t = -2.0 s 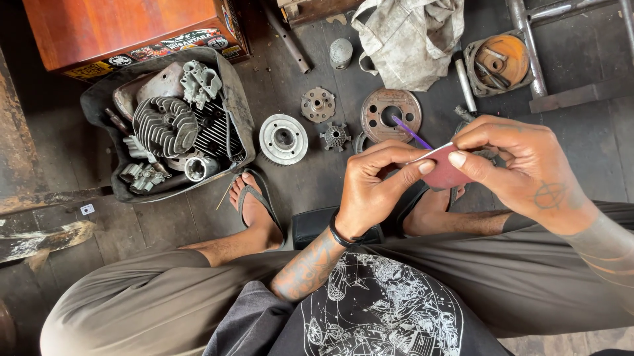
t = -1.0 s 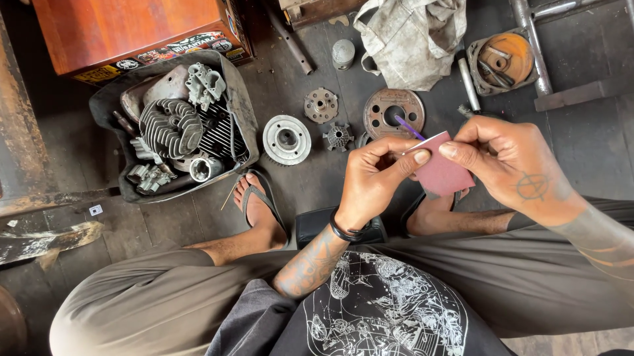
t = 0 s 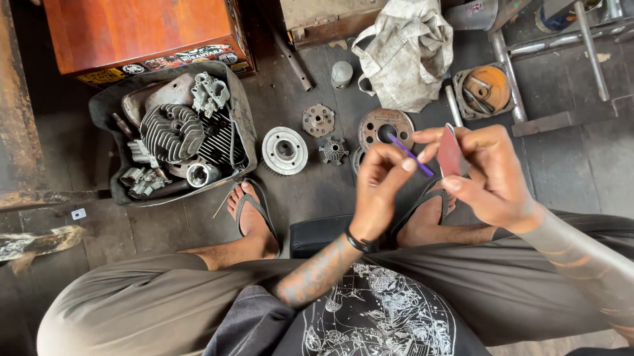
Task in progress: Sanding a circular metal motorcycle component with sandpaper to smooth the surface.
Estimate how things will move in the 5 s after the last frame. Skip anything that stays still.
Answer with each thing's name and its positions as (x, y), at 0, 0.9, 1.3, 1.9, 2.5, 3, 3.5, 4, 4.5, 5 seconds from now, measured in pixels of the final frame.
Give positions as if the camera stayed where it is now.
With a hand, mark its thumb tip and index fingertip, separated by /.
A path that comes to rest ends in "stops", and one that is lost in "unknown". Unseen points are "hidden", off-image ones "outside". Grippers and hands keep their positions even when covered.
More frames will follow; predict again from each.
folded reddish sandpaper: (450, 155) (433, 173) (430, 159) (435, 162) (424, 169) (429, 150) (448, 156) (405, 165) (404, 171) (396, 163)
round finned metal flywheel: (284, 150) (284, 150) (284, 150) (284, 150) (282, 154) (297, 126) (359, 136) (381, 157) (377, 154) (384, 157)
left hand: (411, 168)/(406, 167) (412, 162)/(413, 154) (404, 153)/(405, 150) (267, 166)/(263, 170) (274, 163)/(275, 157) (272, 142)/(278, 125) (305, 155)/(334, 123) (363, 201)/(345, 112) (385, 205)/(345, 117) (373, 194)/(354, 115)
right hand: (445, 187)/(466, 158) (444, 178)/(429, 154) (448, 155)/(430, 142) (459, 151)/(448, 153) (442, 165)/(432, 156) (440, 153)/(432, 148) (448, 159)/(443, 144) (414, 180)/(402, 164) (412, 175)/(396, 169) (414, 176)/(401, 163)

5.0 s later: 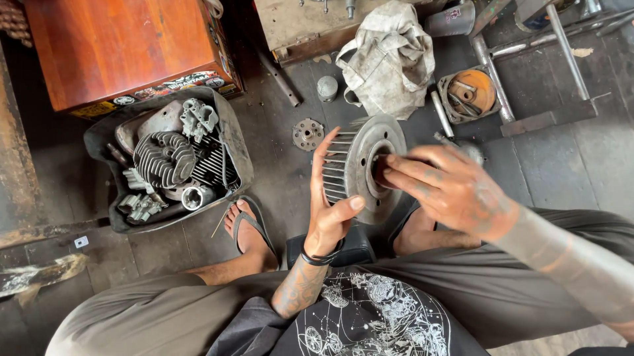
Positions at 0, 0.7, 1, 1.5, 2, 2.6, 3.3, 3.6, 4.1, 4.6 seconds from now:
folded reddish sandpaper: (382, 172) (390, 183) (406, 193) (423, 187) (426, 191) (423, 190) (417, 180) (413, 172) (421, 176) (423, 180)
round finned metal flywheel: (366, 169) (376, 169) (391, 168) (404, 168) (412, 168) (409, 168) (404, 166) (405, 162) (418, 164) (423, 171)
left hand: (361, 204)/(340, 129) (368, 196)/(346, 130) (376, 210)/(354, 132) (395, 223)/(363, 136) (413, 235)/(369, 143) (416, 236)/(365, 147) (411, 230)/(363, 142) (409, 229)/(355, 143) (402, 217)/(359, 136) (395, 207)/(374, 134)
right hand: (400, 184)/(387, 172) (408, 192)/(392, 185) (408, 187)/(399, 179) (414, 179)/(420, 167) (423, 178)/(428, 182) (424, 175)/(426, 181) (423, 156)/(426, 161) (422, 153)/(427, 159) (426, 147)/(433, 157) (425, 151)/(433, 160)

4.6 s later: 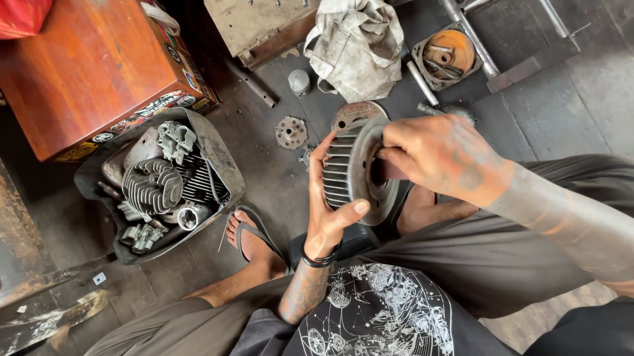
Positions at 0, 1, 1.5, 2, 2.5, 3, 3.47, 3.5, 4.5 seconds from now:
folded reddish sandpaper: (390, 169) (383, 171) (383, 170) (382, 170) (391, 179) (386, 179) (383, 180) (385, 181) (367, 176)
round finned metal flywheel: (362, 173) (349, 167) (348, 165) (348, 165) (347, 168) (345, 166) (346, 166) (346, 166) (340, 170)
left hand: (363, 204)/(334, 130) (370, 219)/(320, 134) (375, 220)/(321, 134) (382, 224)/(320, 139) (382, 220)/(323, 140) (383, 222)/(314, 142) (382, 222)/(317, 142) (381, 221)/(316, 143) (375, 227)/(307, 152)
right hand: (386, 139)/(396, 146) (381, 137)/(396, 144) (376, 146)/(388, 141) (378, 139)/(395, 142) (383, 155)/(386, 151) (379, 160)/(385, 166) (378, 158)/(386, 160) (377, 162)/(384, 168) (371, 160)/(373, 150)

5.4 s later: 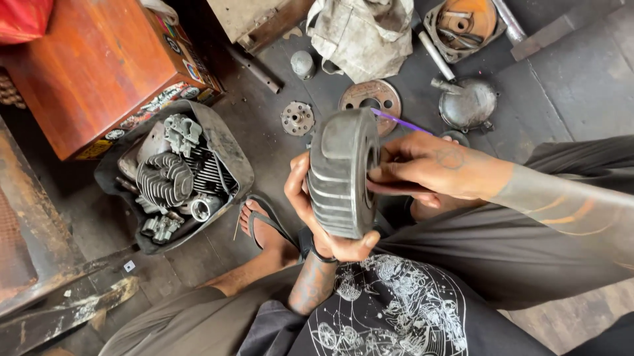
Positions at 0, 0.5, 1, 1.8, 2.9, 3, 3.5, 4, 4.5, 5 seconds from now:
folded reddish sandpaper: (393, 188) (383, 171) (379, 170) (378, 170) (359, 161) (362, 170) (377, 181) (374, 197) (378, 201) (372, 192)
round finned metal flywheel: (344, 173) (341, 166) (336, 161) (333, 160) (328, 163) (326, 167) (327, 171) (322, 187) (328, 187) (321, 179)
left hand: (385, 232)/(308, 157) (386, 231)/(309, 159) (382, 219)/(303, 157) (380, 219)/(301, 152) (379, 221)/(290, 167) (376, 224)/(291, 168) (367, 221)/(289, 167) (365, 230)/(284, 179) (364, 238)/(283, 185) (370, 229)/(280, 175)
right hand: (372, 170)/(395, 184) (376, 164)/(380, 164) (365, 149)/(376, 149) (363, 142)/(373, 147) (355, 146)/(370, 137) (359, 146)/(375, 135) (364, 159)/(369, 170) (355, 181)/(374, 193) (356, 180)/(367, 192) (352, 176)/(366, 190)

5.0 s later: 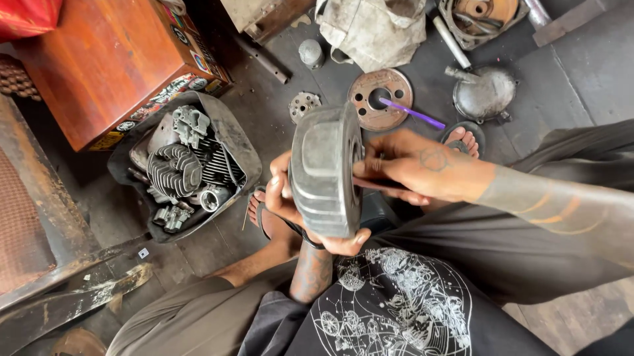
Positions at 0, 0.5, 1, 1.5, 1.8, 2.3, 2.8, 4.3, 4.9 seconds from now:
folded reddish sandpaper: (377, 185) (381, 182) (378, 181) (378, 171) (381, 178) (380, 191) (365, 195) (395, 161) (347, 153)
round finned metal flywheel: (326, 171) (331, 169) (336, 171) (339, 164) (339, 158) (341, 170) (324, 180) (345, 162) (306, 166)
left hand: (375, 223)/(284, 166) (373, 239)/(273, 171) (363, 229)/(289, 160) (371, 225)/(298, 159) (373, 228)/(277, 145) (341, 230)/(270, 138) (318, 243)/(255, 142) (388, 209)/(303, 150) (354, 206)/(265, 136)
right hand: (357, 168)/(371, 183) (365, 161)/(376, 174) (363, 161)/(378, 171) (378, 155)/(381, 147) (372, 166)/(383, 167) (375, 170)/(376, 163) (377, 213)/(359, 178) (383, 177)/(380, 175) (353, 155)/(346, 152)

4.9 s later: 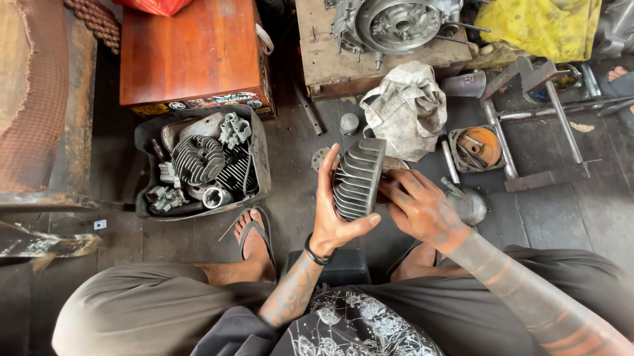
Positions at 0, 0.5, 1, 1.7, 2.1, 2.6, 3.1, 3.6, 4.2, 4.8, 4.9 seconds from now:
folded reddish sandpaper: (384, 188) (349, 171) hidden hidden (428, 157) (405, 177) (386, 179) (396, 182) (392, 179) (387, 181) (386, 178)
round finned metal flywheel: (359, 180) (333, 155) (349, 139) (381, 156) (384, 137) (371, 168) (365, 170) (370, 175) (372, 165) (368, 163) (365, 161)
left hand: (384, 225)/(336, 146) (337, 174)/(304, 111) (366, 176)/(335, 105) (387, 208)/(374, 138) (349, 130)/(346, 82) (345, 145)/(373, 148) (343, 145)/(362, 146) (349, 144)/(370, 143) (357, 147)/(378, 133) (357, 138)/(375, 137) (349, 129)/(372, 136)
right hand: (389, 191)/(384, 188) (360, 168)/(348, 158) (372, 160)/(371, 163) (406, 174)/(397, 170) (419, 165)/(412, 156) (386, 187)/(383, 179) (380, 184)/(375, 172) (379, 186)/(381, 190) (390, 179)/(386, 176) (396, 177)/(392, 179) (395, 173)/(392, 169)

